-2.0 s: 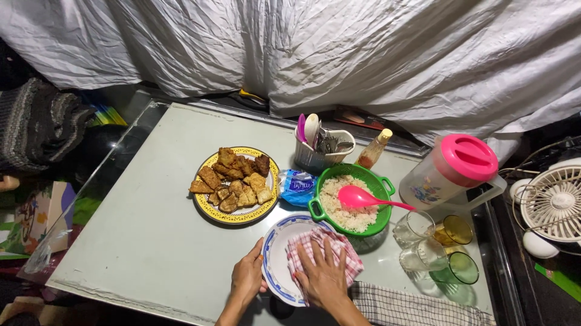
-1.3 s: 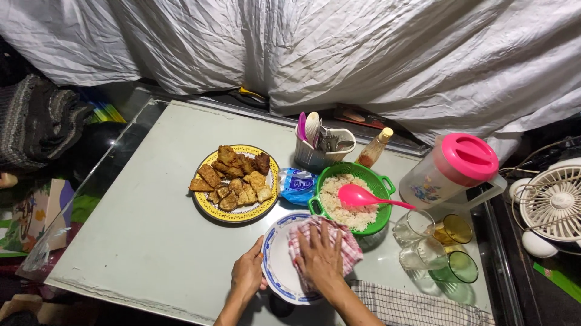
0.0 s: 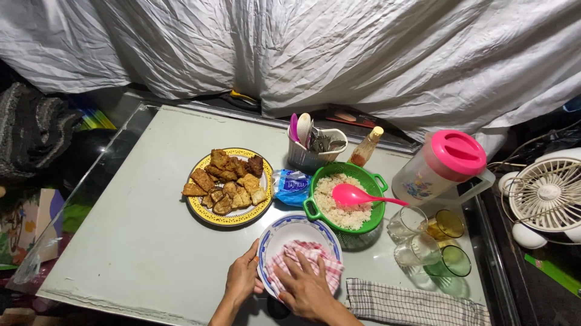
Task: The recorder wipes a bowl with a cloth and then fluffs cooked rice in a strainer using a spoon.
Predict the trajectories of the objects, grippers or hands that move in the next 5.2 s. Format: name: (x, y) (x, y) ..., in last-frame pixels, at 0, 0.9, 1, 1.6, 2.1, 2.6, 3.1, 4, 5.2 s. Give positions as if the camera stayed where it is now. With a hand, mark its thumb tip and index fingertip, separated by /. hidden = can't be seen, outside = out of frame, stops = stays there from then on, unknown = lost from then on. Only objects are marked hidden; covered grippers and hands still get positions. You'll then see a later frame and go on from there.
red and white checkered cloth: (307, 267) (305, 261) (303, 255) (321, 278) (311, 250) (313, 274) (321, 253) (323, 251) (289, 280)
right hand: (279, 294)/(274, 268) (278, 290)/(273, 262) (273, 275)/(271, 247) (288, 300)/(289, 277) (281, 265)/(283, 233) (290, 300)/(285, 277) (292, 265)/(295, 234) (301, 265)/(296, 233) (288, 299)/(271, 279)

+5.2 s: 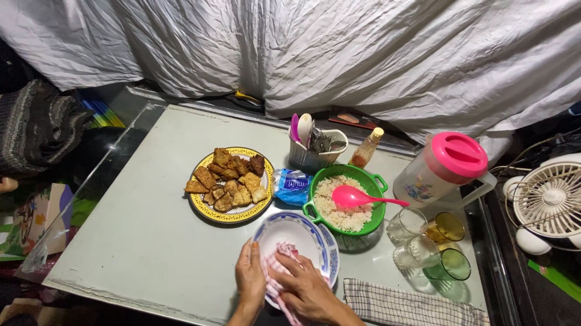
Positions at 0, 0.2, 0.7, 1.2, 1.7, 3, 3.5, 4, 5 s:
white bowl with blue rim: (290, 257) (295, 262) (314, 264) (318, 259) (312, 253) (310, 263) (314, 258) (313, 256) (316, 247)
red and white checkered cloth: (287, 276) (314, 261) (334, 256) (321, 257) (340, 251) (317, 239) (326, 250) (327, 254) (306, 227)
left hand: (256, 247)/(255, 239) (252, 244)/(258, 244) (279, 241)/(288, 241) (277, 237)/(287, 241) (267, 232)/(275, 230) (337, 263)/(331, 228) (347, 280)/(346, 246) (344, 285)/(347, 253) (318, 247)/(320, 217)
right hand: (285, 295)/(269, 274) (297, 277)/(291, 245) (305, 268)/(309, 234) (292, 285)/(288, 251) (310, 259)/(316, 228) (358, 250)/(335, 238) (363, 251)/(341, 242) (362, 247)/(337, 235) (368, 239)/(344, 229)

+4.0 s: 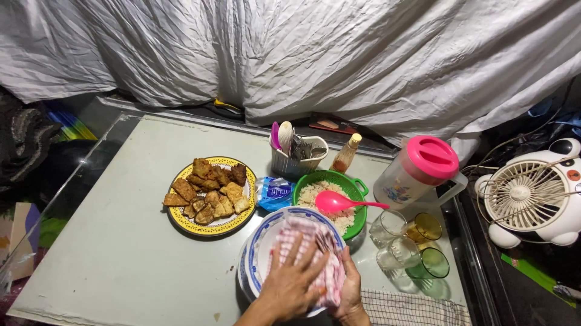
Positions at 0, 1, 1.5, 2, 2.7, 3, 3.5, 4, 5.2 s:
white bowl with blue rim: (296, 261) (298, 251) (303, 243) (302, 249) (303, 249) (298, 252) (289, 242) (287, 247) (277, 246)
red and white checkered cloth: (309, 258) (287, 233) (292, 242) (308, 262) (311, 249) (305, 250) (292, 263) (299, 242) (293, 267)
left hand: (327, 288)/(327, 256) (300, 251)/(301, 222) (303, 267)/(307, 239) (319, 294)/(327, 265) (296, 253)/(297, 226) (254, 228)/(268, 233) (243, 230)/(262, 230) (241, 231)/(258, 235) (235, 236)/(249, 234)
right hand: (343, 249)/(319, 238) (349, 240)/(326, 232) (356, 234)/(333, 223) (356, 241)/(329, 234) (356, 237)/(332, 230) (347, 230)/(325, 226) (261, 282)/(256, 252) (269, 256)/(265, 226) (301, 262)/(285, 253)

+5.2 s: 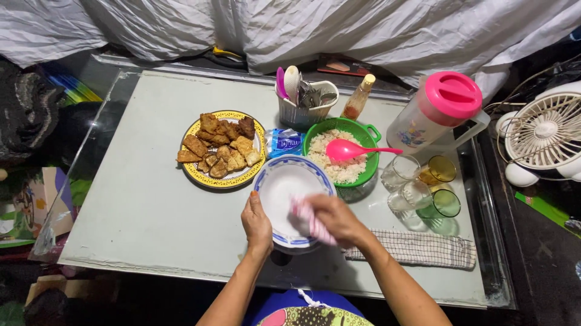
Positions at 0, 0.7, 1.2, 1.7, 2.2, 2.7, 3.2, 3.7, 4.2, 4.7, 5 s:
white bowl with blue rim: (294, 201) (286, 198) (293, 190) (228, 166) (266, 193) (280, 209) (282, 210) (291, 217) stops
red and white checkered cloth: (311, 220) (332, 202) (306, 202) (308, 201) (317, 221) (329, 219) hidden hidden hidden hidden hidden
left hand: (251, 194)/(265, 192) (241, 184)/(255, 185) (257, 185)/(269, 182) (186, 183)/(193, 173) (221, 195)/(232, 191) (237, 206)/(248, 203) (239, 206)/(250, 205) (250, 208)/(261, 210) stops
right hand: (319, 215)/(302, 208) (317, 219)/(310, 219) (300, 228)/(276, 217) (290, 244)/(284, 217) (305, 231)/(299, 213) (336, 209)/(341, 204) (318, 224)/(320, 217) (356, 189)/(354, 191) (339, 191)/(336, 199) (342, 188)/(338, 197) (357, 174)/(358, 176)

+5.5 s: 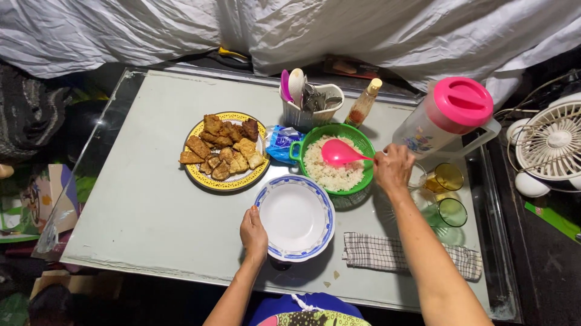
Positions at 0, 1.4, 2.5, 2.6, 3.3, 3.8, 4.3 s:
green strainer of rice: (337, 158) (343, 160) (354, 167) (355, 166) (339, 178) (321, 180) (335, 194)
pink rice spoon: (349, 155) (343, 180) (364, 157) (364, 156) (361, 159) (323, 197) (334, 180)
left hand: (254, 208)/(263, 217) (259, 207)/(252, 194) (322, 166)/(310, 163) (327, 170)/(317, 168) (306, 207)/(291, 162) (289, 216)/(277, 174) (296, 227)/(290, 180)
right hand: (378, 159)/(378, 158) (352, 192)/(345, 184) (369, 183)/(366, 169) (370, 185)/(368, 170) (372, 182)/(367, 166) (351, 219)/(333, 199) (357, 195)/(349, 182)

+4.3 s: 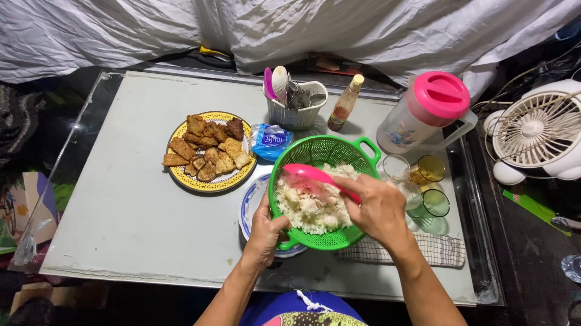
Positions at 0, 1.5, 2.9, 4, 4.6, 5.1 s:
green strainer of rice: (324, 192) (309, 182) (320, 187) (346, 197) (341, 197) (340, 195)
pink rice spoon: (322, 178) (318, 203) (340, 224) stops
left hand: (286, 227)/(278, 180) (281, 223)/(264, 179) (292, 225)/(268, 180) (311, 226)/(290, 185) (308, 227)/(286, 184) (306, 224)/(285, 182)
right hand: (345, 193)/(338, 180) (344, 222)/(334, 205) (325, 182)/(329, 179) (350, 190)/(350, 189) (346, 186)/(349, 187) (343, 185)/(345, 185)

